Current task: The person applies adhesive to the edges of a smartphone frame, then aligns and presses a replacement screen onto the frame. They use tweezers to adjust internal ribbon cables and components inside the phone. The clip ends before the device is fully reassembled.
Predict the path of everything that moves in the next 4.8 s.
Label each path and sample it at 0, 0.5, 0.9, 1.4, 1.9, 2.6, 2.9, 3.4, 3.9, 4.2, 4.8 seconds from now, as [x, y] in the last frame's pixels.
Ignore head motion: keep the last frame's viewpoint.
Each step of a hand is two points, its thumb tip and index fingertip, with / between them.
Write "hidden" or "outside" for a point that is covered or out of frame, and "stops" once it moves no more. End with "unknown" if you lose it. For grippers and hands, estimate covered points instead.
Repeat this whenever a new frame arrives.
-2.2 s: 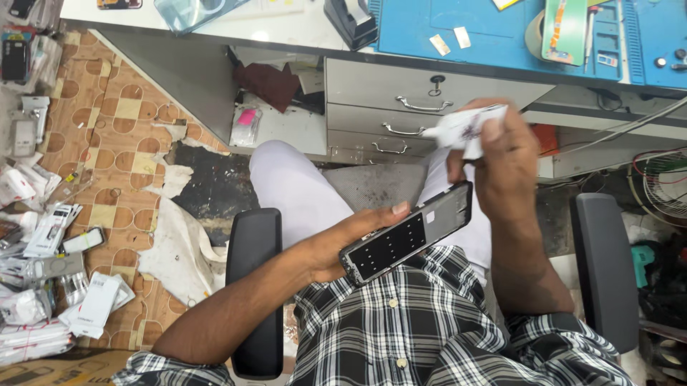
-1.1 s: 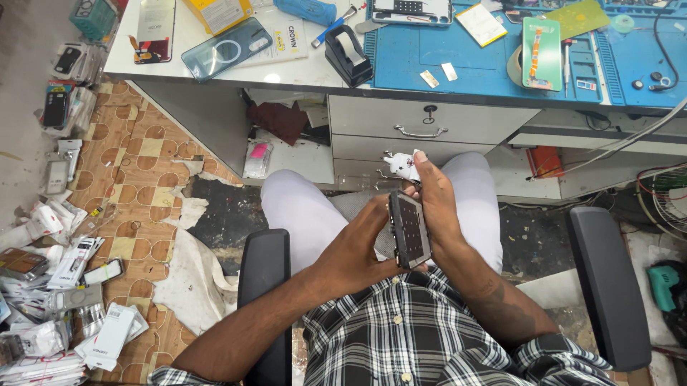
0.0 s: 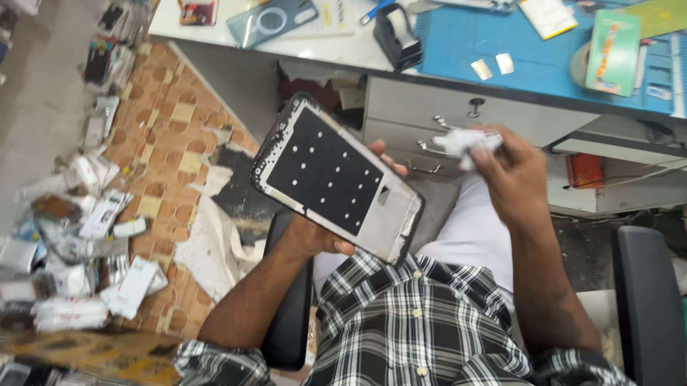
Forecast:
black smartphone frame: [338, 179] [332, 212] [340, 252] [325, 251] [321, 249] [314, 236] [315, 221] [323, 175] [329, 179] stops
white adhesive tube: [467, 143] [488, 295] [462, 284] [454, 283] [450, 284] [448, 272] [451, 261] [436, 267] [428, 267] [429, 270] [428, 263]
left hand: [354, 255]/[375, 147] [359, 290]/[379, 165] [379, 305]/[388, 186] [371, 299]/[375, 184] [369, 295]/[373, 182] [350, 303]/[365, 172] [345, 283]/[360, 165] [322, 260]/[365, 146] [337, 265]/[357, 149] [339, 268]/[359, 153] [334, 268]/[354, 151]
right hand: [473, 152]/[468, 133] [487, 309]/[491, 265] [455, 292]/[467, 257] [445, 289]/[458, 258] [443, 288]/[458, 257] [440, 275]/[454, 245] [439, 267]/[456, 234] [430, 277]/[441, 242] [424, 277]/[435, 244] [424, 280]/[434, 245] [423, 271]/[433, 241]

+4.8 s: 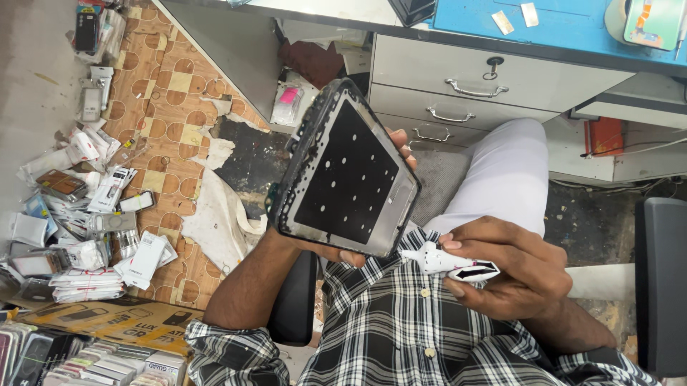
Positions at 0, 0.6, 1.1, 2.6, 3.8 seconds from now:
black smartphone frame: [348, 177] [347, 177] [345, 179] [347, 188] [348, 192]
white adhesive tube: [451, 263] [453, 259] [454, 255] [466, 240] [474, 230]
right hand: [445, 271]/[457, 239] [445, 265]/[459, 233] [444, 262]/[461, 231] [455, 250]/[474, 216] [466, 237]/[485, 208]

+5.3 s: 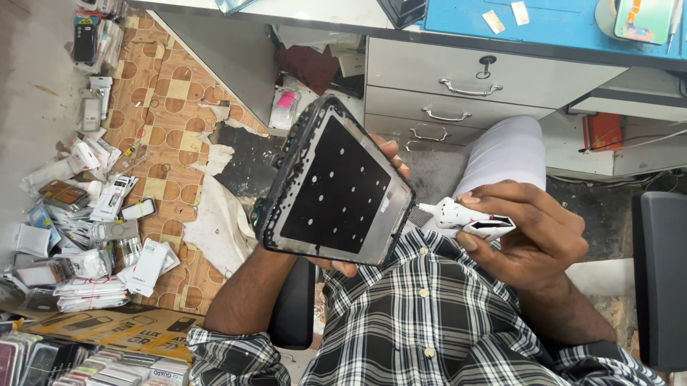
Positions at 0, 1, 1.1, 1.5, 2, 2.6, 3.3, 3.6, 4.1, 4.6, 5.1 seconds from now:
black smartphone frame: [339, 189] [342, 150] [342, 140] [404, 137] [390, 134] [359, 131] [381, 122] [380, 117] stops
white adhesive tube: [467, 219] [486, 204] [485, 207] [488, 188] [482, 175] [446, 230] [424, 224] [421, 220] [418, 213] [418, 208] [422, 204]
left hand: [349, 278]/[375, 150] [329, 230]/[371, 121] [323, 211]/[371, 117] [389, 207]/[395, 125] [384, 194]/[360, 90] [313, 167]/[360, 108] [336, 154]/[377, 92] [337, 149]/[377, 89] [341, 143]/[376, 83] stops
right hand: [457, 228]/[475, 199] [474, 217]/[494, 183] [474, 220]/[493, 184] [487, 202]/[496, 171] [486, 188]/[485, 160] [440, 242]/[450, 206] [414, 231]/[428, 199] [413, 228]/[428, 196] [410, 221]/[425, 191] [410, 217]/[425, 186] [414, 213]/[427, 184]

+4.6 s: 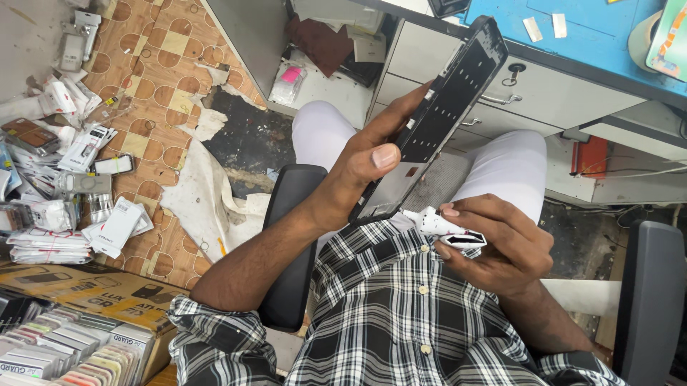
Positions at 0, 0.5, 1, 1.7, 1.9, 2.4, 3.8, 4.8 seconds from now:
black smartphone frame: [428, 129] [430, 129] [431, 131] [431, 129] [432, 130] [431, 132] [429, 141] [431, 144]
white adhesive tube: [444, 227] [448, 223] [452, 221] [449, 220] [452, 218] [456, 215] [465, 207] [473, 201]
left hand: [390, 153]/[425, 93] [393, 154]/[427, 95] [395, 155]/[431, 96] [393, 152]/[431, 96] [395, 153]/[434, 95] [395, 153]/[435, 95] [393, 160]/[435, 102] [394, 161]/[437, 108]
right hand: [434, 234]/[456, 206] [439, 231]/[457, 205] [442, 228]/[462, 200] [441, 224]/[460, 200] [442, 223]/[464, 197] [444, 222]/[465, 195] [452, 213]/[476, 188] [459, 207]/[487, 183]

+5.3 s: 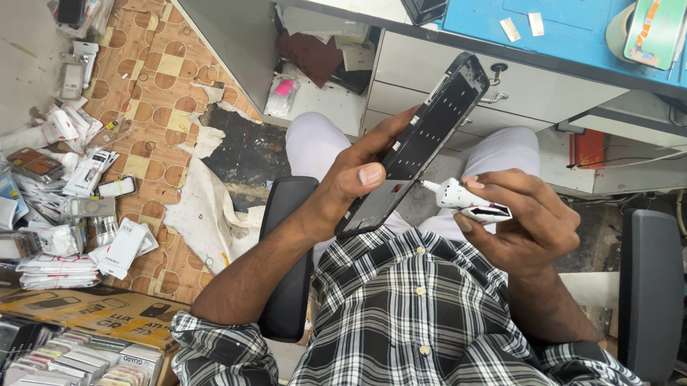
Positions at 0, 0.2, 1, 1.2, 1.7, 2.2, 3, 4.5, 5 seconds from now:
white adhesive tube: [467, 199] [469, 196] [475, 193] [478, 189] [481, 187] [485, 182] [493, 175] [502, 168] [505, 165]
left hand: [377, 170]/[417, 113] [376, 171]/[417, 114] [375, 173]/[415, 115] [373, 174]/[413, 116] [373, 176]/[414, 117] [373, 177]/[412, 118] [373, 176]/[412, 119] [371, 178]/[412, 121] [370, 180]/[409, 124]
right hand: [454, 206]/[479, 181] [454, 204]/[480, 181] [460, 197]/[487, 174] [461, 195]/[490, 171] [465, 192]/[493, 169] [468, 189]/[499, 163] [475, 180]/[505, 157] [482, 176]/[518, 150] [485, 171]/[521, 145]

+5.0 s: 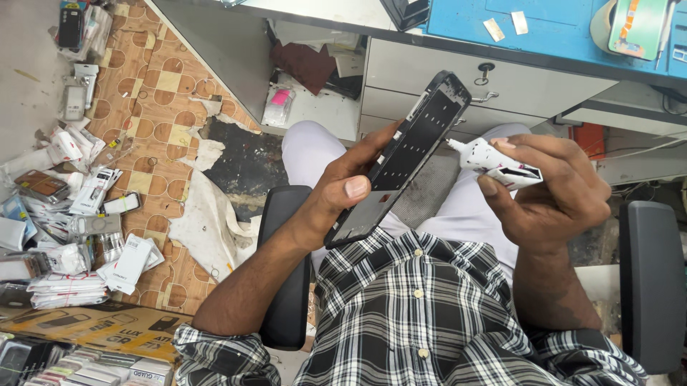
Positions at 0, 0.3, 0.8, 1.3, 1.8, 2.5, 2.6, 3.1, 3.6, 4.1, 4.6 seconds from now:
black smartphone frame: [398, 162] [398, 164] [399, 166] [397, 167] [398, 170] [396, 172] stops
white adhesive tube: [495, 162] [501, 158] [507, 156] [509, 157] [514, 154] [517, 148] stops
left hand: [360, 184]/[399, 127] [359, 185]/[398, 128] [358, 190]/[400, 131] [359, 191]/[401, 132] [357, 194]/[399, 136] [358, 196]/[396, 138] stops
right hand: [476, 170]/[509, 142] [480, 168]/[513, 140] [484, 167]/[519, 137] [486, 165]/[523, 135] [490, 161]/[527, 133] [495, 155]/[532, 127] stops

